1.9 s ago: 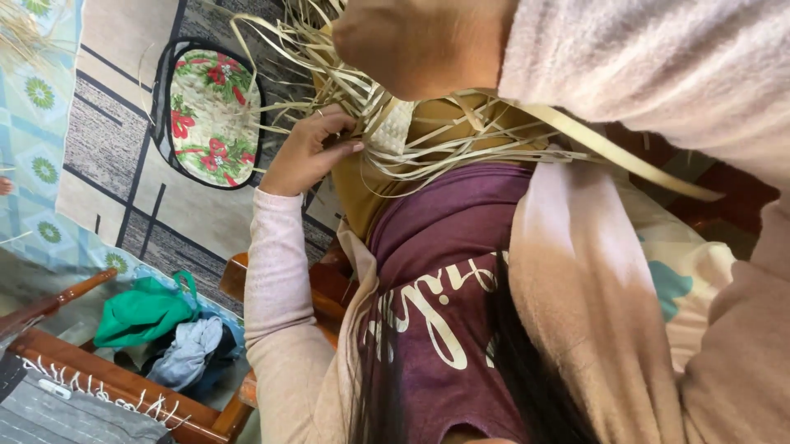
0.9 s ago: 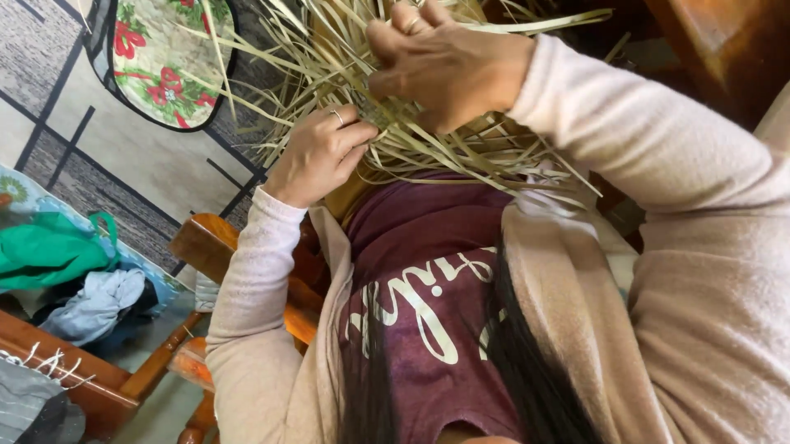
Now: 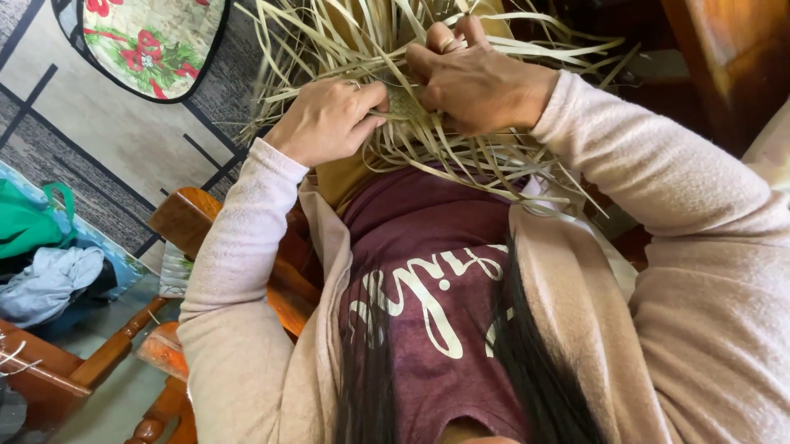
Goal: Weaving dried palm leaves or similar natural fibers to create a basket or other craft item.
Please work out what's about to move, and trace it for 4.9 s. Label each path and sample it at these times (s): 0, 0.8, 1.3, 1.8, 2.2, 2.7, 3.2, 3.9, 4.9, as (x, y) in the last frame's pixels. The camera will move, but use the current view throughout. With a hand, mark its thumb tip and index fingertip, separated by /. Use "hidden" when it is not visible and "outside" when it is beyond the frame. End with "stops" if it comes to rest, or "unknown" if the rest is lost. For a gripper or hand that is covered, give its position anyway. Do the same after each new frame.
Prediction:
partly woven palm-leaf basket: (401, 86) (418, 58) (423, 46) (426, 43) (428, 34) (426, 45) (407, 56) (392, 54) (417, 66)
left hand: (381, 117)/(368, 114) (370, 113)/(373, 105) (376, 76)/(353, 57) (427, 80)/(420, 91) (437, 79)/(431, 95) (442, 93)/(425, 102) (399, 80)/(398, 63) (402, 93)/(389, 72) (394, 110)/(392, 115)
right hand: (449, 118)/(445, 119) (407, 158)/(379, 148) (393, 153)/(376, 143) (414, 165)/(403, 153) (468, 85)/(482, 79) (304, 122)/(334, 136) (329, 4)/(318, 55) (424, 86)/(422, 71) (443, 80)/(451, 63)

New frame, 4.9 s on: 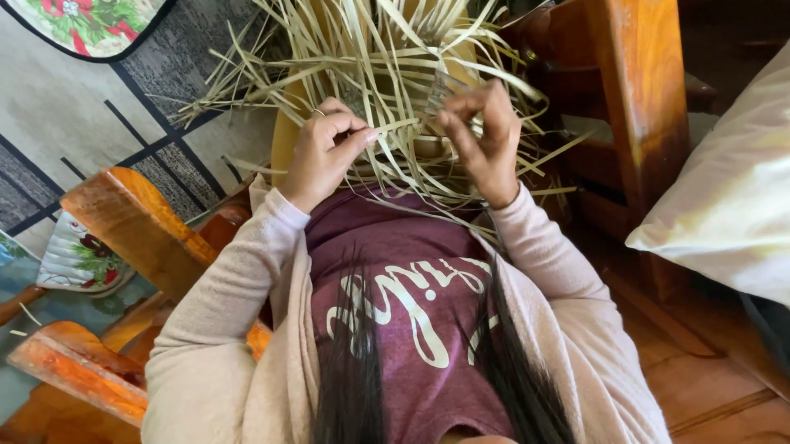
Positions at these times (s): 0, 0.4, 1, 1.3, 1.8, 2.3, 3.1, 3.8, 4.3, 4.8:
partly woven palm-leaf basket: (407, 101) (399, 102) (383, 109) (387, 114) (394, 113) (385, 109) (395, 104) (400, 113) (404, 108) (410, 110)
left hand: (377, 137)/(373, 141) (371, 143)/(377, 143) (364, 144)/(368, 146) (368, 149)/(370, 149) (372, 153)/(372, 153) (388, 162)/(379, 162) (378, 147)/(374, 150) (404, 173)/(388, 170) (394, 160)/(396, 151) (401, 166)/(402, 148)
right hand: (431, 120)/(441, 107) (428, 137)/(431, 139) (364, 177)/(371, 178) (372, 191)/(363, 186) (390, 175)/(390, 173) (407, 102)/(386, 106) (396, 174)/(378, 169) (395, 156)/(397, 149) (399, 155)/(401, 147) (401, 163)/(412, 143)

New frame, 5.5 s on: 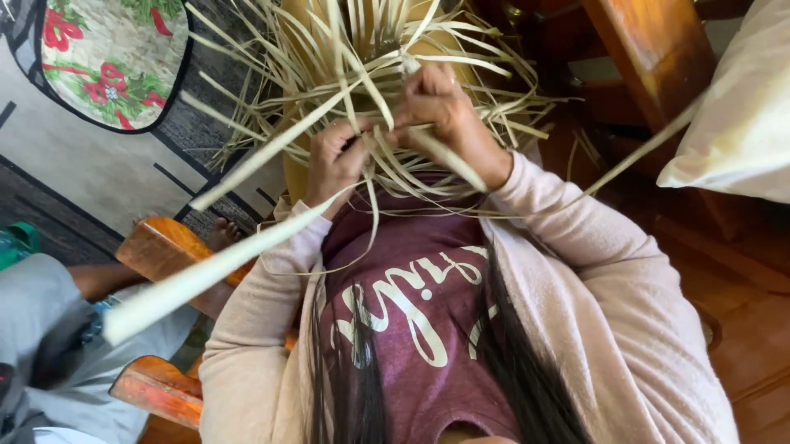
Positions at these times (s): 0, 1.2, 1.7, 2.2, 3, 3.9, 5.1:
partly woven palm-leaf basket: (380, 89) (398, 82) (387, 67) (388, 84) (386, 75) (382, 90) (386, 97)
left hand: (375, 135)/(385, 133) (394, 127)/(400, 130) (408, 95)/(399, 110) (407, 108)/(384, 115) (411, 115)/(396, 137) (402, 109)/(355, 133) (408, 105)/(395, 102)
right hand: (386, 136)/(395, 127) (407, 134)/(413, 130) (395, 134)/(398, 109) unknown

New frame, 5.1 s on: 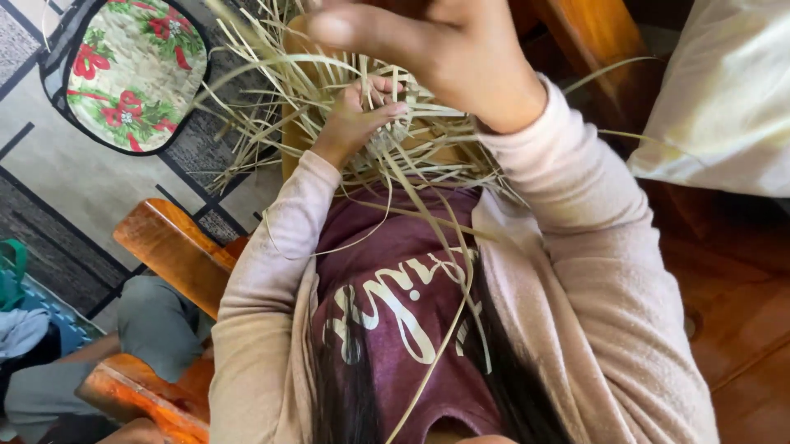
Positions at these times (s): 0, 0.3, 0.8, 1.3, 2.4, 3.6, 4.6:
partly woven palm-leaf basket: (385, 99) (367, 94) (351, 91) (343, 88) (363, 90) stops
left hand: (405, 106)/(393, 104) (367, 87)/(346, 82) (326, 106)/(312, 98) (338, 134)/(334, 126) (367, 126)/(365, 124) (367, 114)/(369, 118) (368, 121)/(363, 125)

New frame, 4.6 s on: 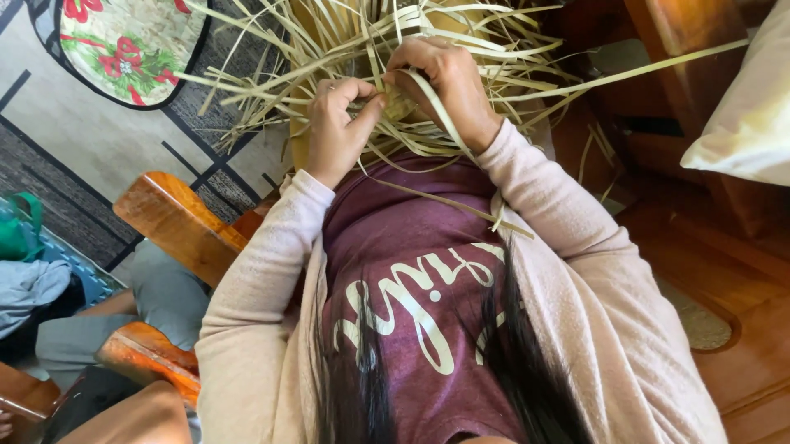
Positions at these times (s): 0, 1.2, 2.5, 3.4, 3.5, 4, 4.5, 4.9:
partly woven palm-leaf basket: (389, 59) (394, 59) (385, 63) (374, 72) (370, 74) (366, 78) (374, 75) (386, 75)
left hand: (387, 97)/(381, 102) (393, 100)/(391, 95) (372, 103)/(379, 63) (350, 104)/(365, 62) (348, 100)/(364, 65) (352, 106)/(360, 66) (346, 95)/(353, 83) (353, 101)/(360, 91)
right hand: (385, 70)/(393, 73) (381, 84)/(397, 76) (382, 80)/(377, 79) (368, 91)/(365, 85) (371, 88)/(356, 87) (365, 95)/(362, 82) (368, 94)/(362, 84) (417, 114)/(366, 118)

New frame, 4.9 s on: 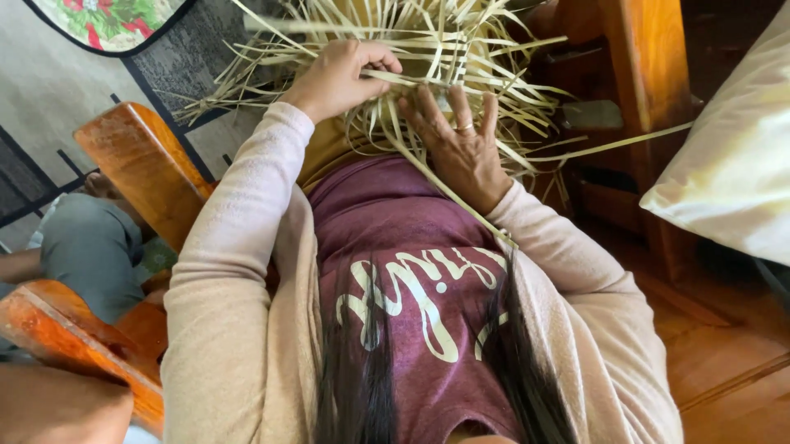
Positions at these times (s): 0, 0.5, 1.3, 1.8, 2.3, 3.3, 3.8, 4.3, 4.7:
partly woven palm-leaf basket: (426, 68) (433, 68) (429, 68) (432, 58) (441, 60) (429, 64) (429, 68) (427, 62) (428, 57)
left hand: (387, 85)/(397, 77) (426, 75)/(417, 72) (401, 80)/(397, 87) (407, 69)/(409, 78) (412, 98)/(411, 103) (414, 103)/(414, 106) (403, 109)/(404, 110) (423, 112)/(406, 117) (420, 105)/(416, 106)
right hand: (440, 114)/(401, 101) (444, 149)/(400, 117) (523, 86)/(514, 60) (488, 108)/(484, 65) (469, 96)/(475, 67) (422, 107)/(437, 88) (418, 136)/(416, 134) (422, 76)/(435, 78) (427, 104)/(443, 82)

